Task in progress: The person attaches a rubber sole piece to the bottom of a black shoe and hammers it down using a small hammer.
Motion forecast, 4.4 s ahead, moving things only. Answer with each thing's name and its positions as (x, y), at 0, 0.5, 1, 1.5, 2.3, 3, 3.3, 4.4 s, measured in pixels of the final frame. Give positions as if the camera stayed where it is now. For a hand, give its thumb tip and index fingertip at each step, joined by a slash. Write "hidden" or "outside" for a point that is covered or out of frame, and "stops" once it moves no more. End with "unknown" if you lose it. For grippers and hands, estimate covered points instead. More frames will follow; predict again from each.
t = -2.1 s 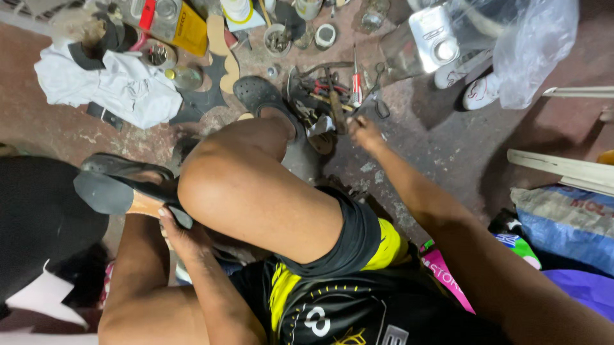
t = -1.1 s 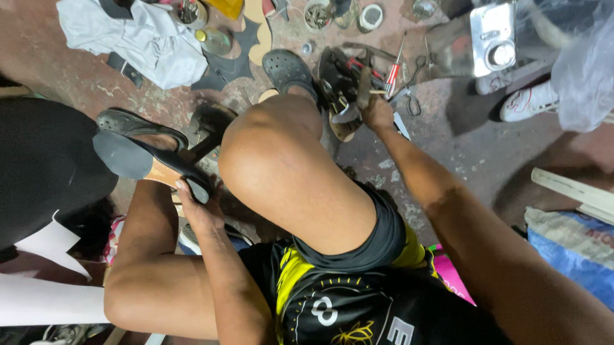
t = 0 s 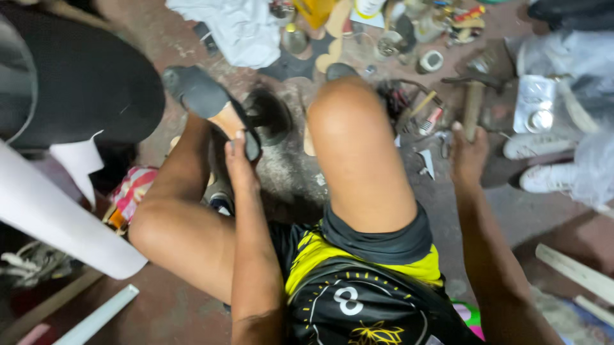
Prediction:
black leather shoe: (219, 110) (238, 105) (235, 111) (233, 99) (233, 94) (235, 99) (238, 98) (249, 112)
wooden-handled hammer: (473, 103) (497, 70) (230, 120) (230, 116) (252, 102) (256, 53) (257, 77) (219, 31)
left hand: (238, 135)/(242, 133) (259, 124)/(242, 125) (259, 128)/(241, 127) (258, 120)/(242, 119) (260, 117)/(248, 115) (253, 117)/(232, 118) (260, 121)/(240, 121) (269, 135)/(253, 132)
right hand: (457, 127)/(463, 131) (471, 107)/(455, 90) (249, 141)/(252, 127) (241, 129)/(249, 115) (262, 117)/(268, 107) (260, 77)/(266, 85) (268, 92)/(279, 100) (218, 55)/(230, 61)

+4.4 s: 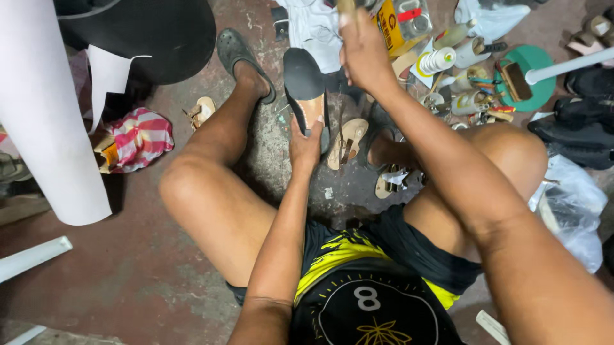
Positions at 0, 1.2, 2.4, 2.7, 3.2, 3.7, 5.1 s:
wooden-handled hammer: (346, 10) (344, 20) (308, 25) (288, 31) (300, 61) (295, 78) (324, 62)
left hand: (319, 122)/(295, 114) (324, 121)/(297, 112) (324, 112)/(292, 104) (321, 110)/(289, 101) (319, 108)/(288, 99) (315, 105)/(286, 99) (320, 109)/(290, 101)
right hand: (339, 28)/(338, 39) (347, 51)/(345, 69) (313, 35)/(326, 41) (302, 48)/(318, 41) (313, 82)/(325, 72) (309, 101)/(324, 91) (333, 78)/(341, 74)

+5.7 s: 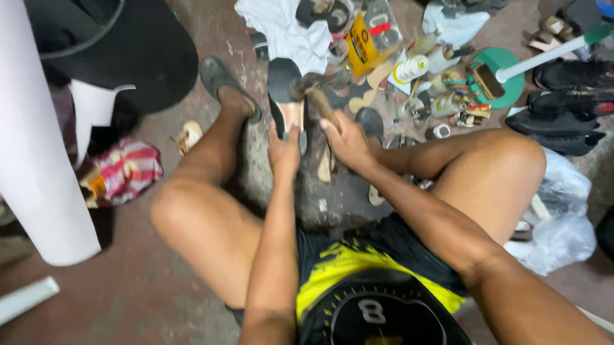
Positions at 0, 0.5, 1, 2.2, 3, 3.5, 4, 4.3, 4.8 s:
black leather shoe: (286, 99) (288, 92) (290, 101) (285, 100) (285, 101) (284, 104) (289, 107) (290, 110) (285, 111)
wooden-handled hammer: (321, 103) (333, 52) (312, 64) (269, 43) (276, 86) (293, 111) (326, 106) (328, 119) (351, 94)
left hand: (298, 121)/(272, 114) (306, 121)/(282, 90) (307, 127)/(283, 98) (308, 125)/(282, 96) (302, 123)/(266, 115) (301, 128)/(265, 119) (303, 133)/(270, 128) (303, 133)/(270, 129) (298, 132)/(266, 129)
right hand: (325, 120)/(329, 115) (334, 77)/(332, 77) (316, 61)/(323, 67) (286, 62)/(296, 53) (288, 104)/(300, 92) (305, 128)/(316, 119) (318, 134)/(324, 125) (320, 134)/(325, 126) (338, 110)/(338, 119)

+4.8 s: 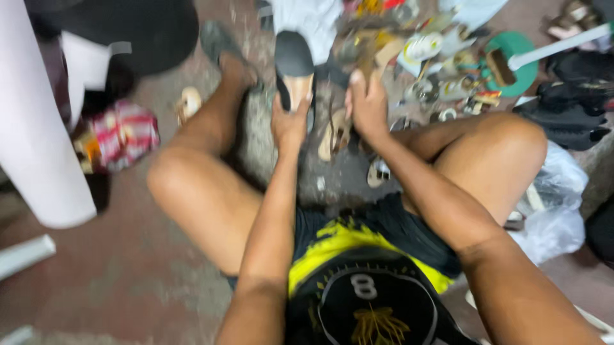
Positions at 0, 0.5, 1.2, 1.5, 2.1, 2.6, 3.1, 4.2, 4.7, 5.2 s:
black leather shoe: (295, 73) (297, 65) (298, 71) (299, 69) (295, 76) (291, 72) (295, 71) (303, 64) stops
wooden-handled hammer: (365, 56) (321, 48) (303, 4) (296, 4) (316, 46) (336, 82) (324, 52) outside (294, 7) (333, 2)
right hand: (350, 72)/(350, 83) (330, 67)/(339, 59) (308, 17)/(319, 17) (307, 25)/(317, 14) (325, 71)/(336, 64) (333, 94)/(342, 88) (325, 83)/(337, 77) (309, 18)/(320, 12) (304, 26)/(303, 5) (335, 22)/(337, 20)

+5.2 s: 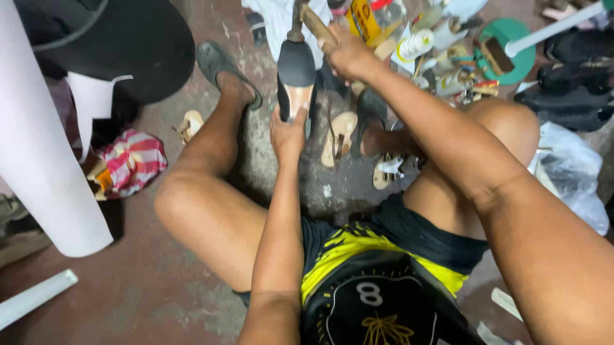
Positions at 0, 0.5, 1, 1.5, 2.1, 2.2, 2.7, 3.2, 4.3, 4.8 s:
black leather shoe: (296, 82) (293, 85) (286, 86) (291, 83) (310, 38) (329, 52) (367, 135) (358, 165) (358, 165) (358, 187)
wooden-handled hammer: (316, 26) (331, 33) (351, 34) (571, 82) hidden hidden hidden hidden hidden hidden
left hand: (305, 109)/(280, 108) (301, 109)/(276, 108) (294, 105)/(275, 106) (295, 108)/(270, 98) (285, 71)/(282, 51) (294, 87)/(304, 68) (325, 169)/(364, 161) (331, 160)/(327, 140) (357, 167)/(347, 148) (350, 169)/(341, 154)
right hand: (319, 43)/(321, 41) (326, 52)/(327, 54) (354, 55)/(348, 60) (549, 90)/(539, 89) (418, 214)/(419, 207) (420, 206)/(421, 198) (448, 127)/(457, 83) (367, 167)/(369, 139) (359, 178)/(364, 147) (356, 189)/(359, 159)

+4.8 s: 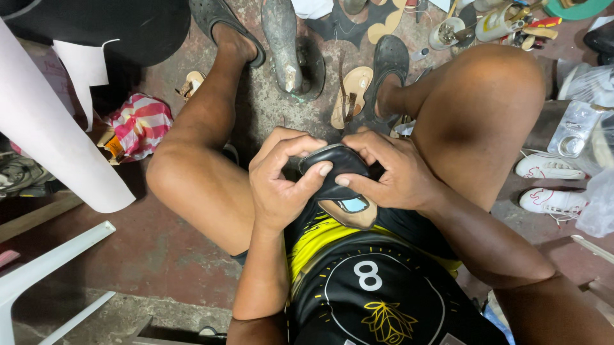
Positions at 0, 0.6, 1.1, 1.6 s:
black leather shoe: (340, 182) (334, 154) (265, 147) (234, 150)
left hand: (328, 163)/(317, 145) (321, 157)/(326, 136) (267, 134)/(296, 114) (227, 138)/(281, 118)
right hand: (342, 181)/(345, 145) (351, 131)/(349, 114) (345, 156)/(343, 134) (453, 135)/(489, 113)

